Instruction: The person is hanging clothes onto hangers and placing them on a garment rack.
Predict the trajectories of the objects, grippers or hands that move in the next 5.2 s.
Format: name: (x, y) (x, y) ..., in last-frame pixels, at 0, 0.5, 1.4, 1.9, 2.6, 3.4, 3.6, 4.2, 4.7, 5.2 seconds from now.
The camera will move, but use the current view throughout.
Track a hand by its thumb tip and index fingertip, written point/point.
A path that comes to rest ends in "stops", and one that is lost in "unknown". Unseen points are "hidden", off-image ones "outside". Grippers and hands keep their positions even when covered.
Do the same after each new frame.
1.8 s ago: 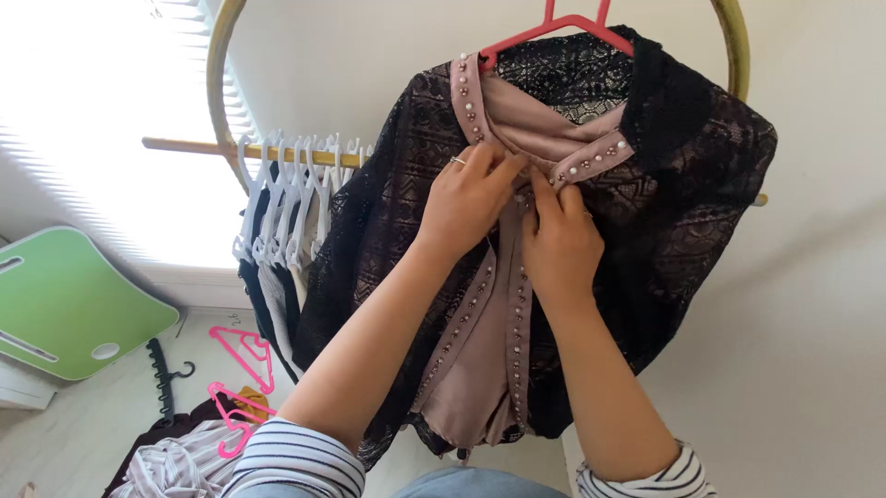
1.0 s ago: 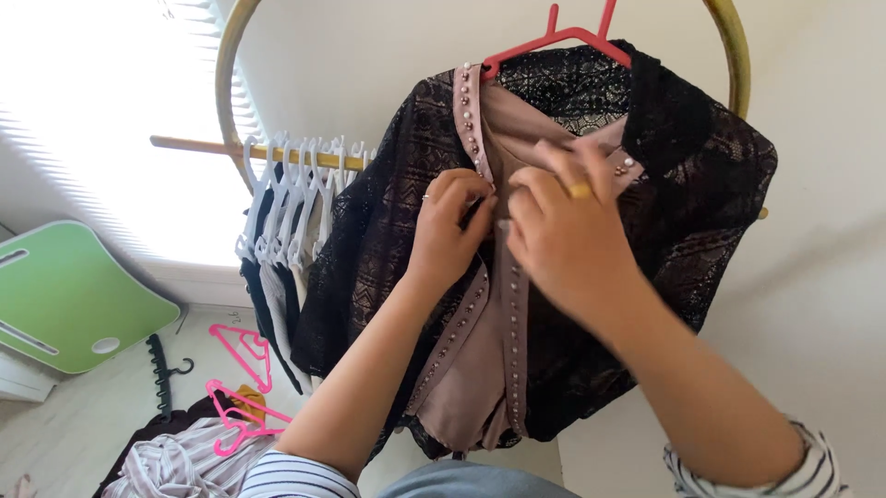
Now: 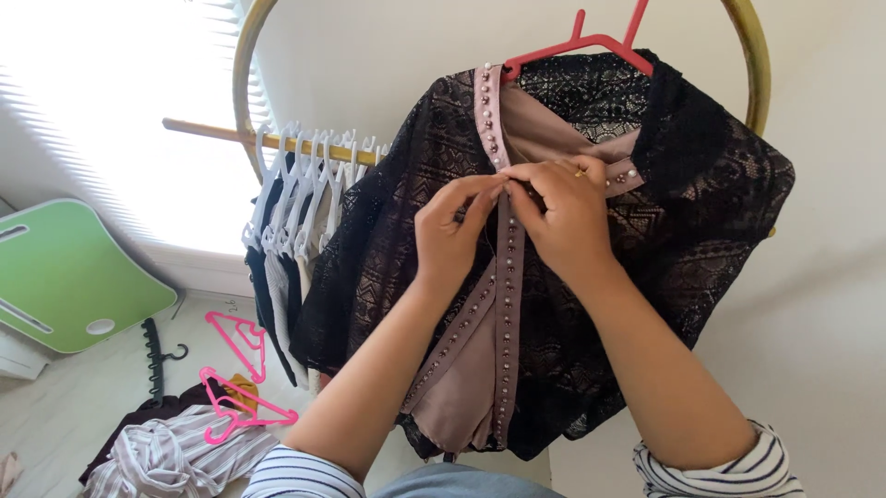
black lace blouse on red hanger: (533, 263) (537, 259) (528, 262) (550, 255) (538, 337) (630, 415) (630, 425) (550, 451) (474, 445) (446, 428)
left hand: (490, 193)/(494, 179) (502, 192)/(503, 176) (427, 109)/(418, 83) (419, 87)/(416, 63) (329, 149)/(314, 179) (479, 371)/(448, 314) (445, 354)/(454, 331) (438, 387)/(445, 351) (403, 386)/(380, 371) (340, 403)/(330, 372)
right hand: (507, 190)/(503, 175) (521, 188)/(519, 168) (644, 105)/(669, 88) (680, 46)/(711, 40) (760, 222)/(782, 215) (781, 302)/(799, 302) (769, 313)/(782, 310) (678, 338)/(692, 330) (636, 365)/(677, 353) (620, 340)/(630, 331)

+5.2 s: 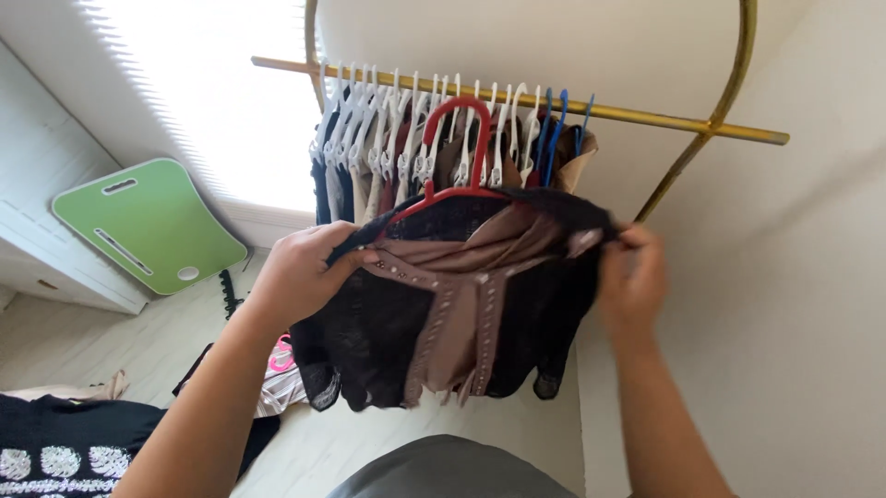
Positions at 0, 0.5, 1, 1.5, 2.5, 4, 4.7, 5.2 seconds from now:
black lace blouse on red hanger: (457, 297) (440, 321) (451, 315) (440, 310) (464, 337) (596, 475) (602, 355) (580, 295)
left hand: (372, 257)/(365, 237) (354, 251)/(346, 238) (350, 254)/(345, 238) (362, 257)/(359, 246) (395, 255)/(405, 209) (562, 313)/(577, 284) (584, 281)/(588, 248) (566, 281)/(560, 251)
right hand: (615, 241)/(624, 233) (582, 262)/(577, 235) (613, 267)/(608, 263) (519, 285)/(536, 268) (510, 280)/(511, 269) (692, 451)/(669, 438) (670, 266)/(658, 262) (621, 193)/(609, 198)

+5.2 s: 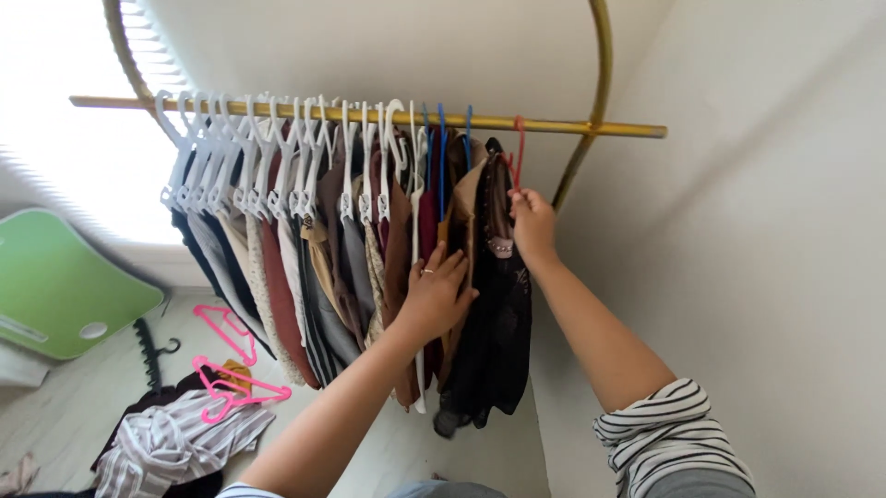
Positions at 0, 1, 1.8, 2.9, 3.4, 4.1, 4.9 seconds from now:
black lace blouse on red hanger: (496, 297) (480, 301) (473, 308) (477, 313) (477, 313) hidden hidden
left hand: (472, 292)/(463, 261) (469, 284)/(453, 274) (457, 275)/(448, 269) (356, 330)/(333, 297) outside/(105, 488) outside outside
right hand: (515, 191)/(506, 196) (477, 187)/(477, 181) (473, 216)/(477, 186) (372, 278)/(365, 250) (209, 437)/(188, 393) outside outside

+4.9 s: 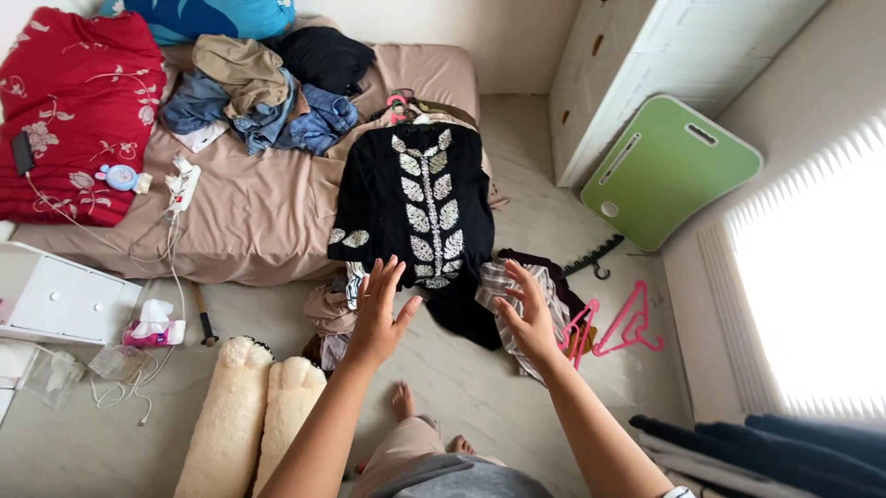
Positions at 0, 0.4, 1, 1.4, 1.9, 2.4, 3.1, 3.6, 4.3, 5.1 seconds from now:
black top with white leaf pattern: (422, 205) (422, 205) (422, 205) (422, 205) (422, 205) (422, 205) (422, 205) (474, 212) (479, 232) (454, 216)
pale pink top on pink hanger: hidden hidden (376, 134) (376, 134) (376, 134) (376, 134) (376, 134) (376, 134) (422, 179) (441, 172)
black pinstriped shirt on green hanger: hidden hidden hidden hidden hidden (360, 137) (360, 137) (360, 137) (404, 169) (416, 176)
left hand: (417, 300)/(400, 263) (400, 265)/(383, 233) (380, 196)/(363, 162) (388, 173)/(370, 142) (386, 166)/(369, 144) (380, 181)/(365, 161) (388, 182)/(370, 151) (390, 189)/(362, 145) (400, 213)/(399, 195) (395, 196)/(394, 171)
right hand: (496, 300)/(509, 262) (467, 256)/(477, 220) (438, 192)/(454, 156) (449, 165)/(462, 134) (450, 146)/(458, 121) (443, 153)/(447, 129) (457, 143)/(446, 99) (452, 139)/(450, 126) (453, 133)/(460, 138) (436, 127)/(436, 91)

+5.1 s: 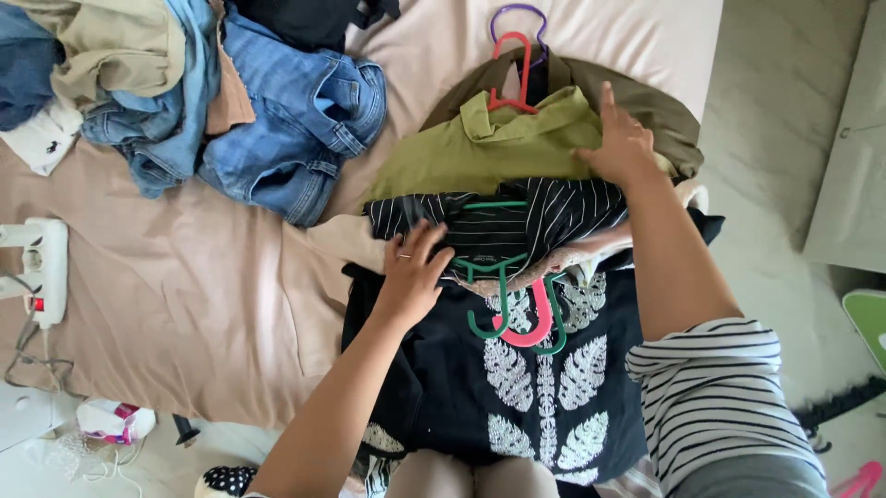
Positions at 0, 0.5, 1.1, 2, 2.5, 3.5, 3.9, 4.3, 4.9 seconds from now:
olive green shirt on red hanger: (498, 149) (501, 157) (692, 195) outside outside outside outside outside outside
black top with white leaf pattern: (526, 373) (522, 364) (547, 391) hidden hidden hidden hidden hidden hidden
pale pink top on pink hanger: (540, 270) (565, 279) (618, 275) hidden hidden outside stops
black pinstriped shirt on green hanger: (498, 224) (501, 230) (573, 252) hidden hidden hidden hidden hidden hidden
left hand: (440, 286)/(451, 250) (445, 300)/(455, 269) (462, 306)/(467, 268) (860, 228)/outside outside outside outside outside outside
right hand: (570, 155)/(606, 79) (635, 172)/(629, 148) outside outside outside outside outside outside outside

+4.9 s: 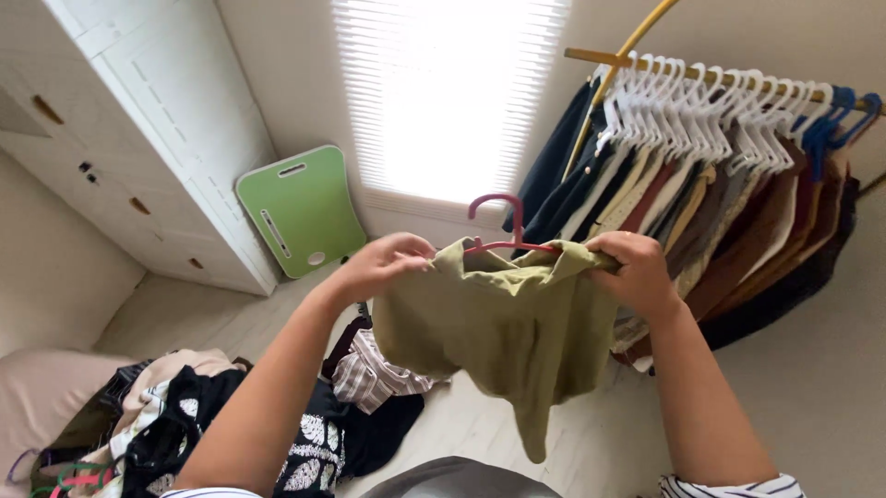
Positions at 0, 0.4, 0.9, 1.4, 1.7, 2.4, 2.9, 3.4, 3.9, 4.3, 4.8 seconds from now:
olive green shirt on red hanger: (498, 325) (487, 333) (569, 333) (730, 347) (754, 333) (750, 280) (750, 275) (756, 261) (783, 268) (784, 270) (753, 274)
left hand: (418, 259)/(423, 249) (494, 293)/(503, 277) (606, 262)/(641, 277) (702, 273)/(712, 241) (731, 244)/(734, 222) (761, 224)/(783, 190) (747, 216)/(750, 210) (762, 218)/(753, 201) (743, 222)/(735, 216) (755, 218)/(741, 220) (737, 222)/(726, 213)
right hand: (592, 269)/(590, 246) (585, 276)/(596, 242) (607, 328)/(641, 287) (836, 370)/(809, 320) outside (772, 266)/(785, 252) (764, 228)/(765, 224) (772, 211)/(768, 204) (796, 217)/(802, 200) (780, 229)/(793, 218) (757, 226)/(787, 202)

